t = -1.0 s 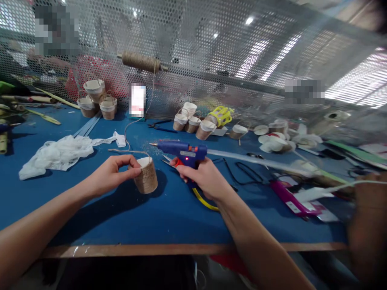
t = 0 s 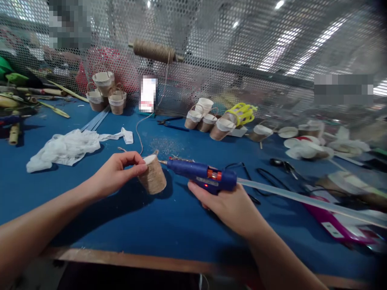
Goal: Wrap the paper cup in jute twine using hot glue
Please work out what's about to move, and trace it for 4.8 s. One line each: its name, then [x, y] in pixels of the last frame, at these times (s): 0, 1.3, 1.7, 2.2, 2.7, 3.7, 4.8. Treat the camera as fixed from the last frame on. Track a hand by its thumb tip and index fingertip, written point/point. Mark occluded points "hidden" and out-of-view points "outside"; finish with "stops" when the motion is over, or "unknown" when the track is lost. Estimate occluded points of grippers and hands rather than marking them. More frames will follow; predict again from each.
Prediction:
blue hot glue gun: [203, 175] [203, 184] [204, 183] [207, 179] [205, 180] [204, 175] [203, 178]
right hand: [191, 184]/[199, 196] [191, 186]/[190, 191] [194, 194]/[187, 192] [200, 193]/[189, 190] [206, 193]/[187, 191] [200, 188]/[188, 190] [194, 188]/[186, 193]

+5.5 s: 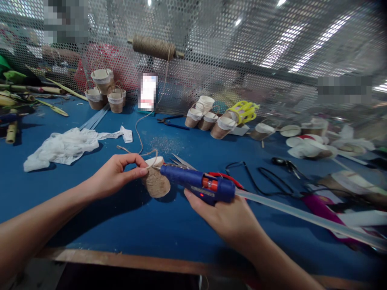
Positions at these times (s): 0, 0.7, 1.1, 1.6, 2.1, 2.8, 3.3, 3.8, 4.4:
blue hot glue gun: [198, 182] [203, 179] [206, 174] [204, 171] [205, 172] [202, 179] [198, 184] [198, 183] [202, 178]
right hand: [193, 193]/[179, 192] [193, 189]/[190, 196] [195, 185]/[207, 203] [196, 180]/[207, 195] [195, 182]/[209, 201] [191, 190]/[201, 204] [189, 195]/[184, 197] [188, 194]/[181, 192] [191, 191]/[193, 200]

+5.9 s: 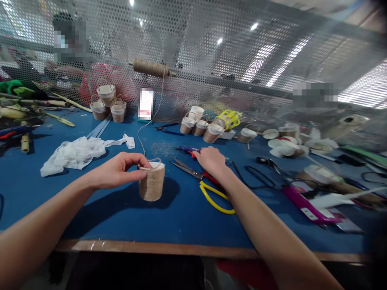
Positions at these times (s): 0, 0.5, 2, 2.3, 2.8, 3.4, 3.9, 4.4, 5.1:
twine-wrapped paper cup: [152, 181] [150, 191] [154, 193] [155, 194] [157, 183] stops
jute twine strand: [138, 132] [142, 135] [152, 136] stops
left hand: [147, 173]/[148, 174] [149, 178]/[149, 178] [149, 176]/[149, 176] [149, 178]/[150, 177] [156, 177]/[158, 167] [160, 177]/[157, 170] [159, 176]/[157, 172] [157, 176]/[157, 175] [162, 186]/[160, 177]
right hand: [189, 149]/[189, 150] [164, 158]/[168, 173] [175, 180]/[170, 177] [174, 182]/[167, 178] [173, 178]/[170, 181] [171, 178]/[168, 181] stops

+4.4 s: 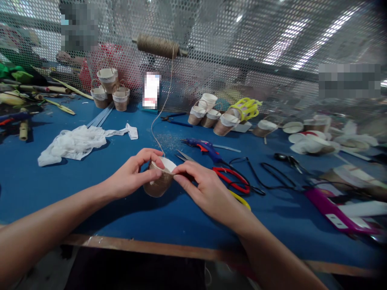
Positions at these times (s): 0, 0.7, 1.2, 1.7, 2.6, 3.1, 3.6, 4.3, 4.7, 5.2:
twine-wrapped paper cup: [158, 178] [158, 178] [160, 184] [161, 191] [160, 183] [164, 189] [163, 188] [168, 199] [171, 205] [167, 188]
jute twine strand: [151, 126] [152, 127] [153, 127] [154, 128] [155, 128] [157, 129] [156, 129] [158, 130] [159, 128] [157, 126]
left hand: [161, 171]/[161, 170] [166, 183]/[163, 172] [166, 181]/[155, 180] [167, 184]/[157, 185] [161, 172]/[156, 175] [166, 183]/[163, 178] [159, 176]/[157, 178] [166, 188]/[163, 191] [166, 188]/[159, 188] [162, 176]/[156, 176]
right hand: [175, 175]/[172, 179] [174, 177]/[170, 179] [178, 176]/[173, 174] [178, 178]/[173, 181] [180, 178]/[175, 171] [172, 180]/[169, 183] [175, 180]/[172, 176] [184, 163]/[174, 157] [199, 142]/[193, 141] [203, 150]/[205, 147]

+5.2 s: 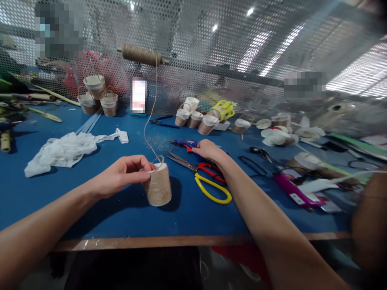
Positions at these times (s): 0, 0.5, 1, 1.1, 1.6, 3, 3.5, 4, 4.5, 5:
twine-wrapped paper cup: [157, 184] [154, 180] [155, 167] stops
blue hot glue gun: [190, 145] [204, 132] [198, 164] [195, 167] [190, 170] [193, 168] [194, 165] [193, 167] [194, 167] [196, 161]
left hand: [152, 174]/[147, 175] [148, 173]/[146, 174] [148, 168]/[145, 169] [148, 168]/[146, 170] [150, 169]/[146, 172] [147, 170]/[145, 172] stops
right hand: [189, 149]/[191, 146] [200, 146]/[201, 147] [185, 175]/[186, 174] [182, 178]/[186, 177] [180, 181]/[190, 187] [182, 177]/[193, 186] [182, 176]/[192, 185] [182, 176]/[191, 186] [181, 178]/[190, 186] [184, 171]/[190, 183]

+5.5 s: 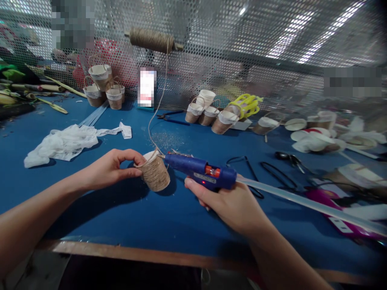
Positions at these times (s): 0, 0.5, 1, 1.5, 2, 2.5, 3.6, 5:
blue hot glue gun: [201, 171] [203, 171] [200, 175] [194, 182] [191, 182] [202, 169] [202, 169] [212, 155]
right hand: [187, 180]/[198, 196] [186, 181]/[195, 195] [186, 182]/[193, 191] [181, 190]/[187, 195] [180, 190]/[188, 197] [187, 179]/[198, 195] [186, 180]/[196, 195] [196, 168]/[200, 170]

